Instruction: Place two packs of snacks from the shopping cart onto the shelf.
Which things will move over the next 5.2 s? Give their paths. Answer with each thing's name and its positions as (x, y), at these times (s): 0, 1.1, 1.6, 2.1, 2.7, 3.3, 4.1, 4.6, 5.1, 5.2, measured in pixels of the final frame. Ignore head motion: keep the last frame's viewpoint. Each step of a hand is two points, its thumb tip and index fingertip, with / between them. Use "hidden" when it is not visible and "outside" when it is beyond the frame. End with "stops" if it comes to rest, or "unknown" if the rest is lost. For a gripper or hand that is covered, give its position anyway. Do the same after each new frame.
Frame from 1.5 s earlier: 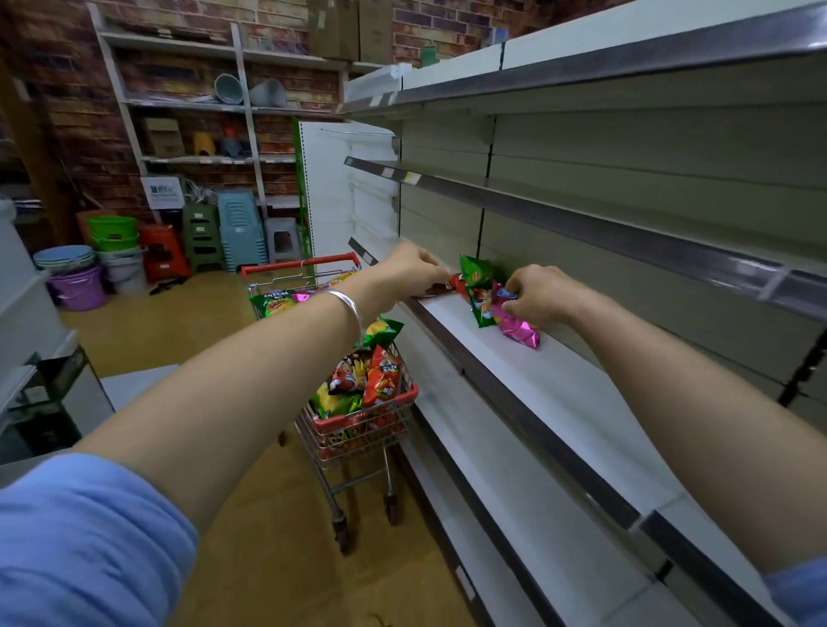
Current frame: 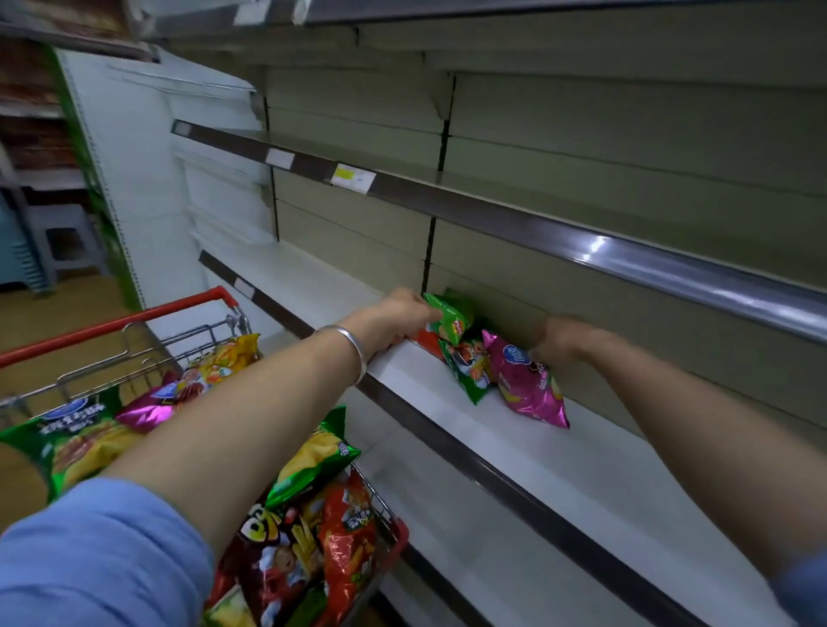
pink Copico chip bag: (525, 381) (513, 375) (513, 375) (515, 387) (543, 361) (558, 363) outside hidden hidden hidden
green Lay's chip bag: (448, 317) (448, 317) (448, 317) (447, 312) (446, 313) (478, 347) outside hidden hidden hidden
left hand: (439, 311)/(429, 318) (467, 351)/(458, 351) (480, 355)/(478, 366) (469, 317)/(419, 324) (436, 329)/(423, 311) (477, 372)/(458, 340) outside unknown
right hand: (532, 355)/(545, 357) (498, 383)/(531, 358) (516, 392)/(530, 364) (532, 401)/(533, 375) (561, 354)/(559, 353) (569, 393)/(561, 359) unknown

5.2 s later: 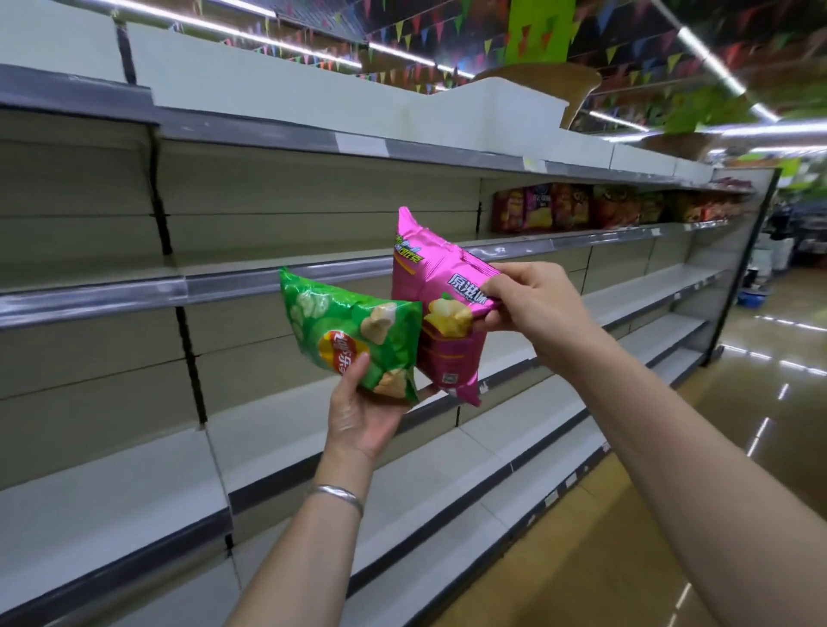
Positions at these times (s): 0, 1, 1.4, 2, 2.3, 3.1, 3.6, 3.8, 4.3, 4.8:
pink Copico chip bag: (443, 304) (622, 300) (647, 276) (627, 245) (631, 232) (624, 230) (605, 213) (587, 206) (555, 212) (561, 209)
green Lay's chip bag: (353, 336) (518, 266) (558, 248) (551, 226) (571, 221) (571, 217) (576, 217) (570, 213) (575, 211) (568, 214)
left hand: (386, 351)/(395, 323) (564, 291)/(568, 302) (570, 258)/(569, 251) (557, 235)/(549, 235) (583, 230)/(562, 226) (590, 229)/(552, 225) (590, 224)/(560, 222) (575, 214)/(563, 218) (590, 219)/(558, 218) (584, 221)/(544, 221)
right hand: (484, 287)/(463, 293) (640, 310)/(618, 287) (677, 271)/(630, 269) (634, 236)/(619, 243) (636, 229)/(628, 229) (630, 221)/(615, 228) (612, 203)/(597, 217) (600, 193)/(583, 207) (564, 209)/(551, 216) (571, 206)/(550, 208)

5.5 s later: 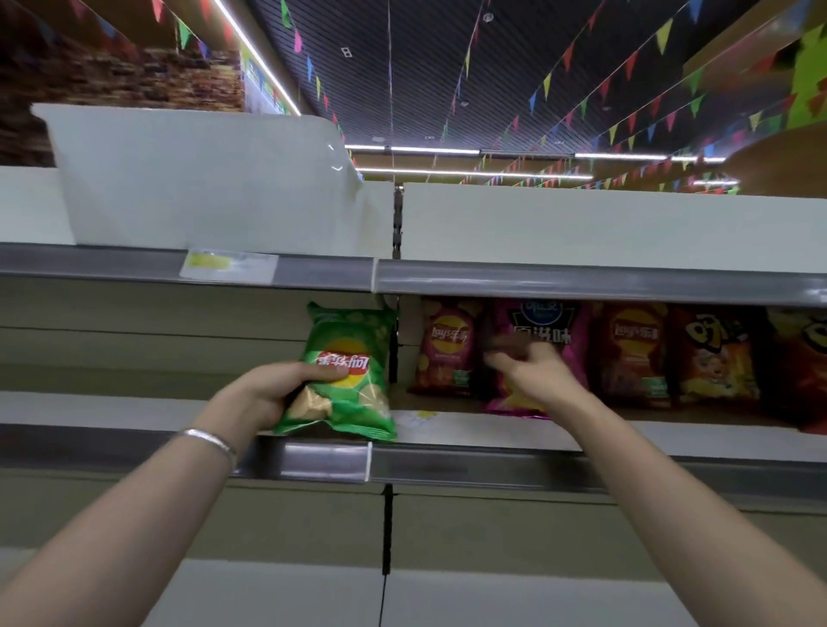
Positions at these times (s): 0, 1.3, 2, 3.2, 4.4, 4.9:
green Lay's chip bag: (344, 372) (347, 350) (344, 348) (307, 371) (350, 346) (341, 339)
left hand: (357, 386)/(353, 383) (357, 344)/(362, 343) (356, 318)/(353, 327) (306, 353)/(301, 346) (338, 342)/(337, 327) (358, 340)/(321, 304)
right hand: (484, 355)/(490, 354) (415, 351)/(469, 318) (392, 341)/(434, 312) (288, 361)/(332, 344) (355, 368)/(378, 344) (344, 379)/(356, 358)

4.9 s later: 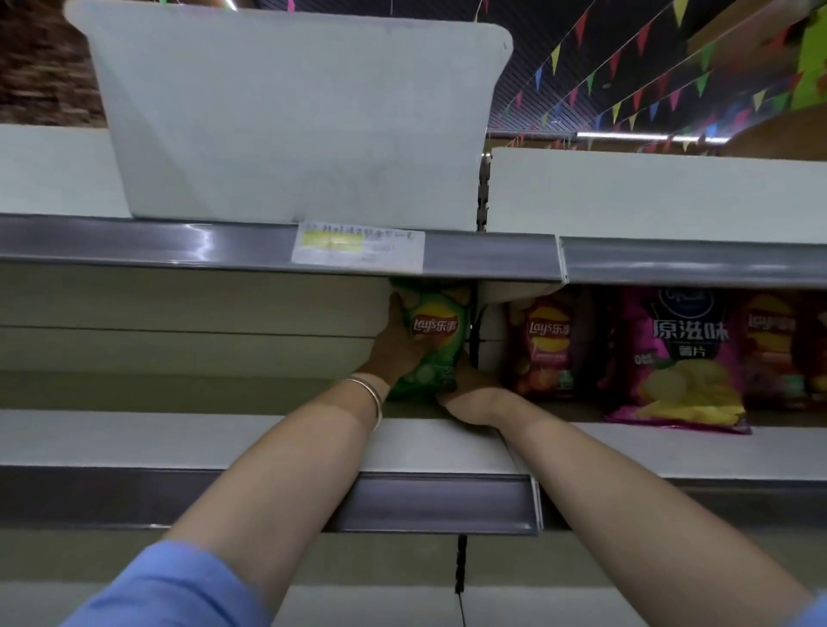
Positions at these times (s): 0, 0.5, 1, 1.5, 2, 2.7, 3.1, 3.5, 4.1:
left hand: (449, 337)/(395, 294) (437, 328)/(384, 301) (400, 374)/(363, 366) (119, 600)/(40, 564) unknown
right hand: (435, 384)/(439, 357) (458, 376)/(468, 329) (400, 407)/(412, 356) (133, 601)/(189, 470) unknown

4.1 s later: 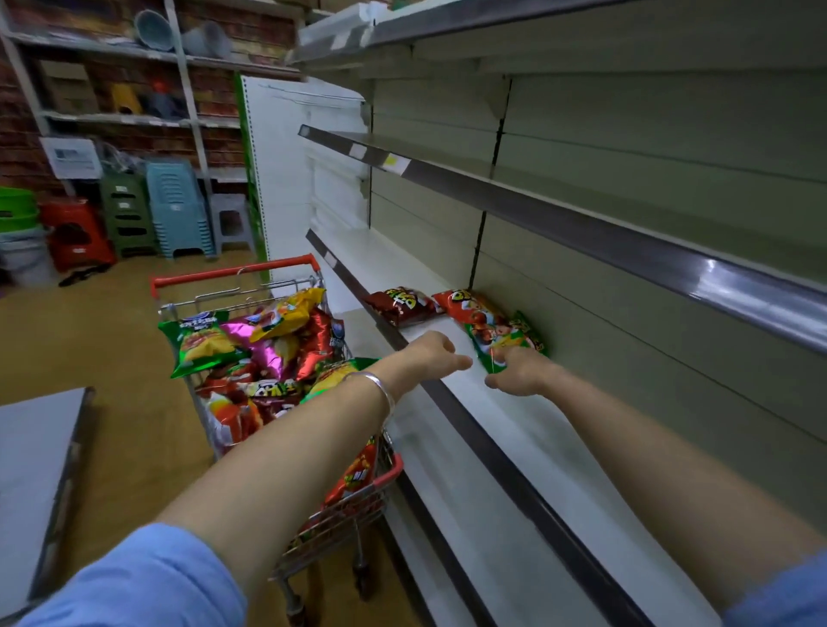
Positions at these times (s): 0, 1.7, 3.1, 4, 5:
red Orion potato stick bag: (469, 309) (467, 301) (481, 344) outside hidden
green Orion potato stick bag: (507, 339) (502, 346) (555, 372) hidden hidden
left hand: (472, 355)/(450, 348) (478, 307)/(470, 317) (494, 360)/(499, 338) outside unknown
right hand: (485, 377)/(497, 356) (489, 332)/(528, 367) (519, 367)/(612, 367) unknown

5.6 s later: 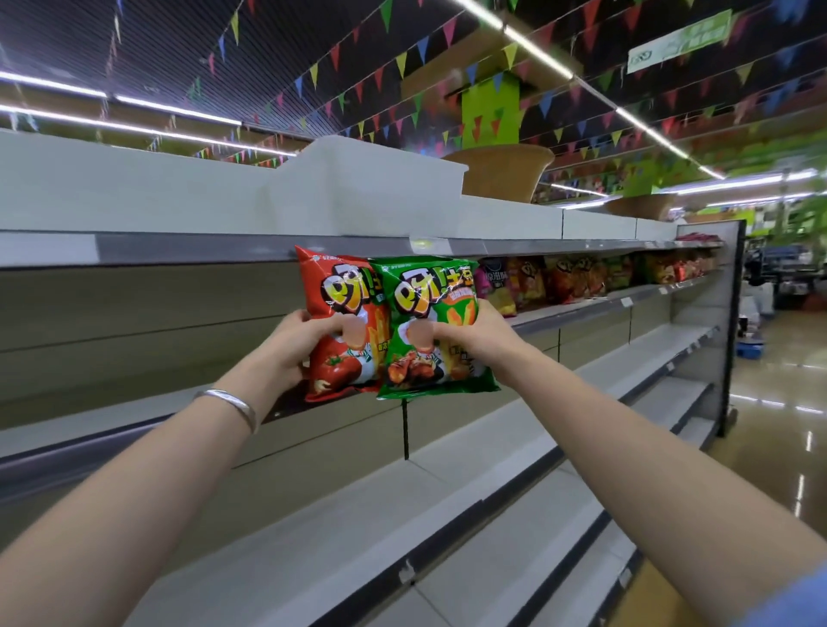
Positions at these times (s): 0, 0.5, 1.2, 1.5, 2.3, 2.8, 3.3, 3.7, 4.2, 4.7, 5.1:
red Orion potato stick bag: (342, 323) (438, 312) (445, 297) (414, 305) (403, 323) (395, 343) (376, 311) (364, 316) (346, 320) (357, 317) (359, 315)
green Orion potato stick bag: (433, 326) (511, 307) (509, 292) (478, 281) (437, 303) (419, 304) (390, 310) (361, 307) (344, 308) stops
left hand: (367, 323)/(342, 314) (466, 311)/(432, 308) (464, 298)/(444, 298) (427, 308)/(392, 295) (424, 324)/(379, 313) (409, 338)/(380, 340) (400, 299)/(354, 316) (380, 306)/(340, 310) (348, 313)/(328, 308) (377, 314)/(328, 309) (377, 307)/(331, 310)
right hand: (419, 332)/(438, 321) (507, 307)/(509, 297) (510, 299)/(506, 279) (482, 292)/(486, 263) (442, 319)/(439, 297) (425, 313)/(411, 310) (390, 310)/(396, 316) (362, 310)/(364, 298) (339, 311)/(343, 301) stops

